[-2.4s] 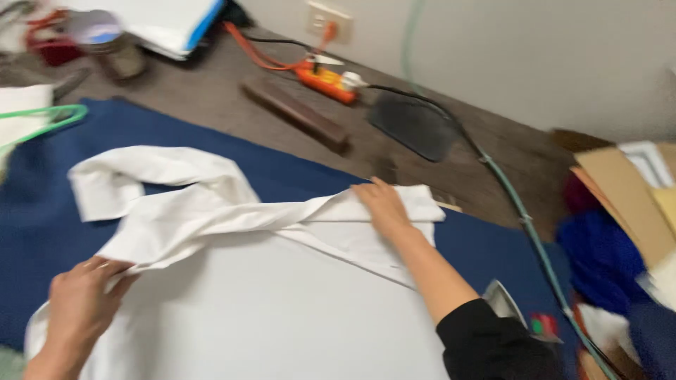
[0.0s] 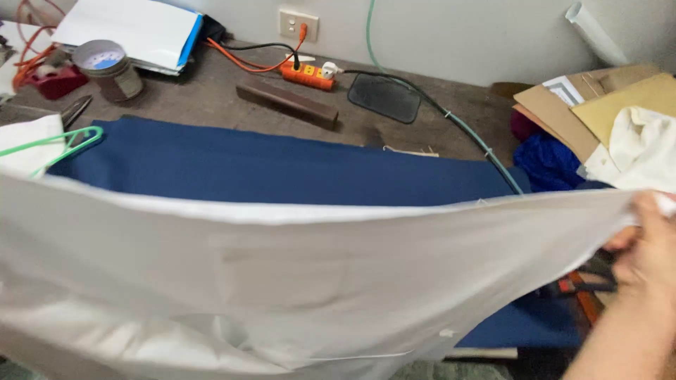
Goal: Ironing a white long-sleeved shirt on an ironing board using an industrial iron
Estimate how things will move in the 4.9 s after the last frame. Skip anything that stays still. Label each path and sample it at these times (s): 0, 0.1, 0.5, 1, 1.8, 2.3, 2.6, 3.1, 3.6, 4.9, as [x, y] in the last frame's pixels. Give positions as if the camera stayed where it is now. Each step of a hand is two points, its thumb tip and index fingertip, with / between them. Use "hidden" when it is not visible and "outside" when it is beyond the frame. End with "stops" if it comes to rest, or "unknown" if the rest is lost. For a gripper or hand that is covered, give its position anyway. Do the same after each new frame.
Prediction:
white long-sleeved shirt: [285, 285] [289, 268] [287, 231] [293, 238] [292, 258] [296, 245] [295, 246] [290, 244] [285, 246] [280, 255]
right hand: [641, 196]/[648, 195] [574, 171]/[587, 178] [452, 167]/[454, 169] [450, 242]/[453, 246] [446, 301]/[453, 308] [418, 208]/[428, 190] [412, 201]/[421, 185] [402, 218]/[410, 198] [402, 219]/[411, 198] [506, 215]/[517, 238]

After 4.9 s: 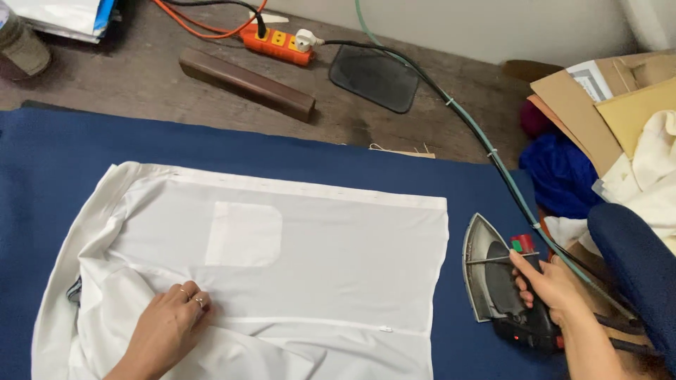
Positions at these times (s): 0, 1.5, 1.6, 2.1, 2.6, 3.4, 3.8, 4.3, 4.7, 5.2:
white long-sleeved shirt: [243, 285] [240, 270] stops
industrial steam iron: [509, 285] [353, 295] [335, 293] [244, 289] [243, 284] [438, 252] [407, 245] [304, 225] [258, 211] [401, 214]
left hand: [208, 309]/[202, 313] [203, 313]/[189, 277] [200, 316]/[186, 275] [163, 290]/[146, 260] [155, 263]/[145, 239] [226, 216]/[213, 190] [239, 228]/[241, 197] [193, 204]/[195, 180] [179, 194]/[180, 173] [185, 197]/[184, 175]
right hand: [510, 251]/[518, 279] [331, 312]/[367, 296] [308, 310]/[349, 296] [196, 305]/[253, 289] [195, 300]/[247, 282] [423, 254]/[444, 246] [386, 254]/[413, 248] [272, 226]/[311, 226] [220, 202]/[262, 208] [378, 213]/[397, 210]

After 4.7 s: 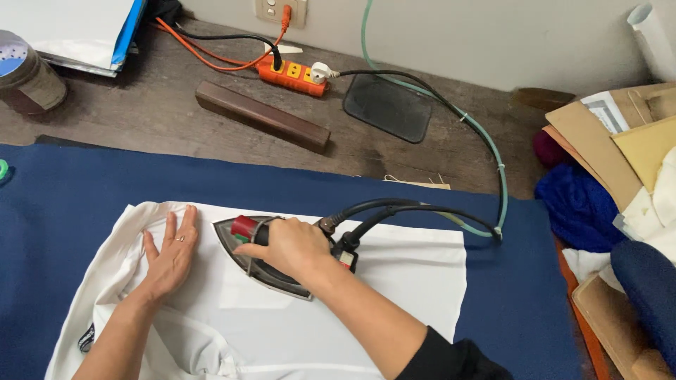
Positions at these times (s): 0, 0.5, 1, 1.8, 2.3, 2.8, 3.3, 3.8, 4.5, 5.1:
white long-sleeved shirt: [248, 306] [248, 306] [248, 306] [251, 312] [240, 307] [237, 312] [238, 312] [234, 325] [226, 328] [235, 342]
industrial steam iron: [277, 255] [421, 254] [429, 253] [244, 243] [188, 233] [256, 262] [271, 288] [187, 262] [230, 292] [181, 284]
left hand: [192, 232]/[193, 209] [200, 236]/[198, 211] [227, 246]/[223, 222] [121, 233]/[114, 241] [126, 222]/[119, 239] [120, 254]/[104, 271] [100, 264]/[97, 282] [118, 253]/[112, 265] [135, 287]/[117, 298] [117, 289]/[112, 294]
right hand: [239, 249]/[280, 252] [397, 254]/[415, 249] [415, 256]/[439, 255] [206, 238]/[253, 228] [147, 223]/[199, 229] [224, 253]/[265, 259] [241, 279]/[270, 288] [144, 252]/[190, 257] [197, 296]/[240, 281] [129, 290]/[188, 280]

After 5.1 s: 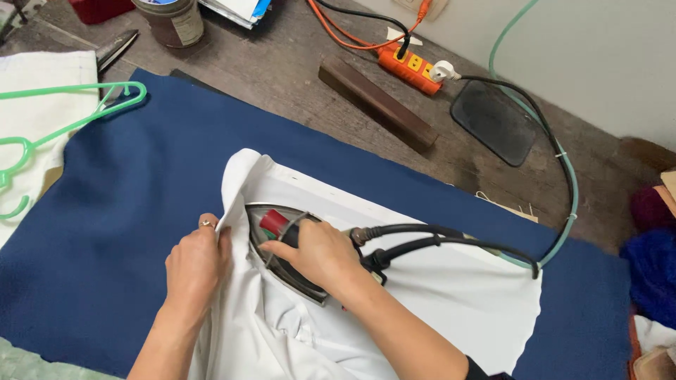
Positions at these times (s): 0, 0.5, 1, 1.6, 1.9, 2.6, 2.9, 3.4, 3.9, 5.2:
white long-sleeved shirt: [306, 311] [309, 307] [310, 302] [314, 320] [297, 321] [314, 296] [314, 291] [324, 292] [327, 290] outside
industrial steam iron: [302, 249] [288, 243] [363, 280] [304, 268] [281, 263] [306, 223] [307, 218] [338, 221] [474, 306] [592, 354]
left hand: [226, 234]/[217, 236] [219, 227]/[199, 222] [221, 243]/[201, 253] [213, 226]/[200, 241] [211, 211]/[207, 218] [217, 209]/[218, 208] [218, 209]/[219, 208] [217, 208]/[216, 209] [205, 208]/[200, 217] outside
right hand: [263, 242]/[303, 247] [248, 238]/[291, 242] [341, 289]/[376, 281] [261, 286]/[299, 261] [230, 277]/[272, 257] [280, 211]/[313, 211] [279, 203]/[314, 204] [313, 204]/[346, 214] [472, 279]/[488, 298] [371, 342]/[357, 332]

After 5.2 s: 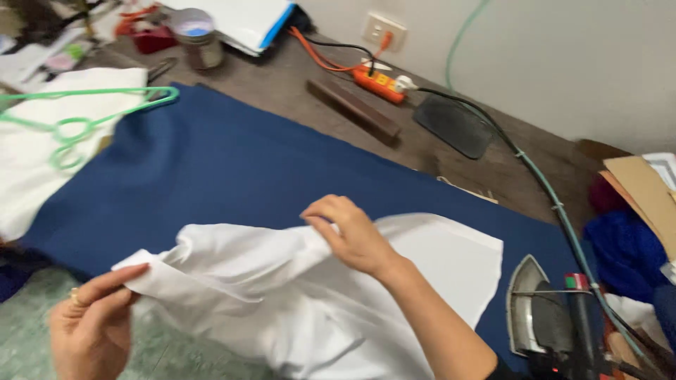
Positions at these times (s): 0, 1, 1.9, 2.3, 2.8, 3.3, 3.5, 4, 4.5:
white long-sleeved shirt: [322, 296] outside outside outside outside outside outside outside outside
left hand: [129, 294]/[136, 268] outside outside outside outside outside outside outside outside
right hand: [311, 219]/[302, 218] outside outside outside outside outside outside outside outside

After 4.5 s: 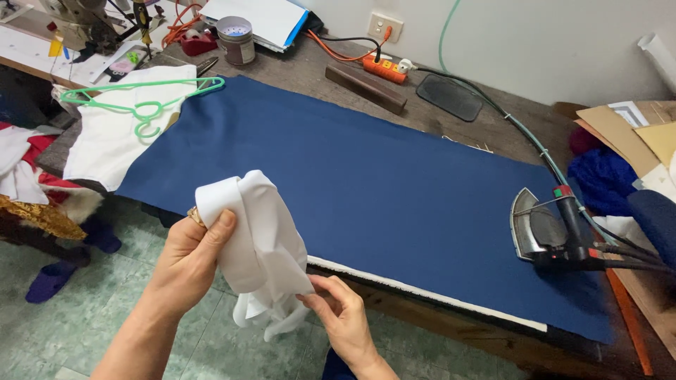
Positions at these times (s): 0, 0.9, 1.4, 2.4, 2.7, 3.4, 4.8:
white long-sleeved shirt: [262, 248] [244, 323] [262, 191] [334, 204] [336, 200] [323, 220] [334, 213]
left hand: [229, 218]/[250, 210] [147, 313]/[154, 305] [300, 55]/[283, 37] [414, 189]/[412, 184] [414, 206]/[416, 196] [418, 282]/[419, 277] [448, 228]/[441, 194]
right hand: [306, 296]/[303, 279] [290, 346]/[290, 351] [346, 256]/[354, 259] [426, 244]/[428, 253] [449, 211]/[451, 222] [437, 171]/[438, 171] [490, 165]/[489, 157]

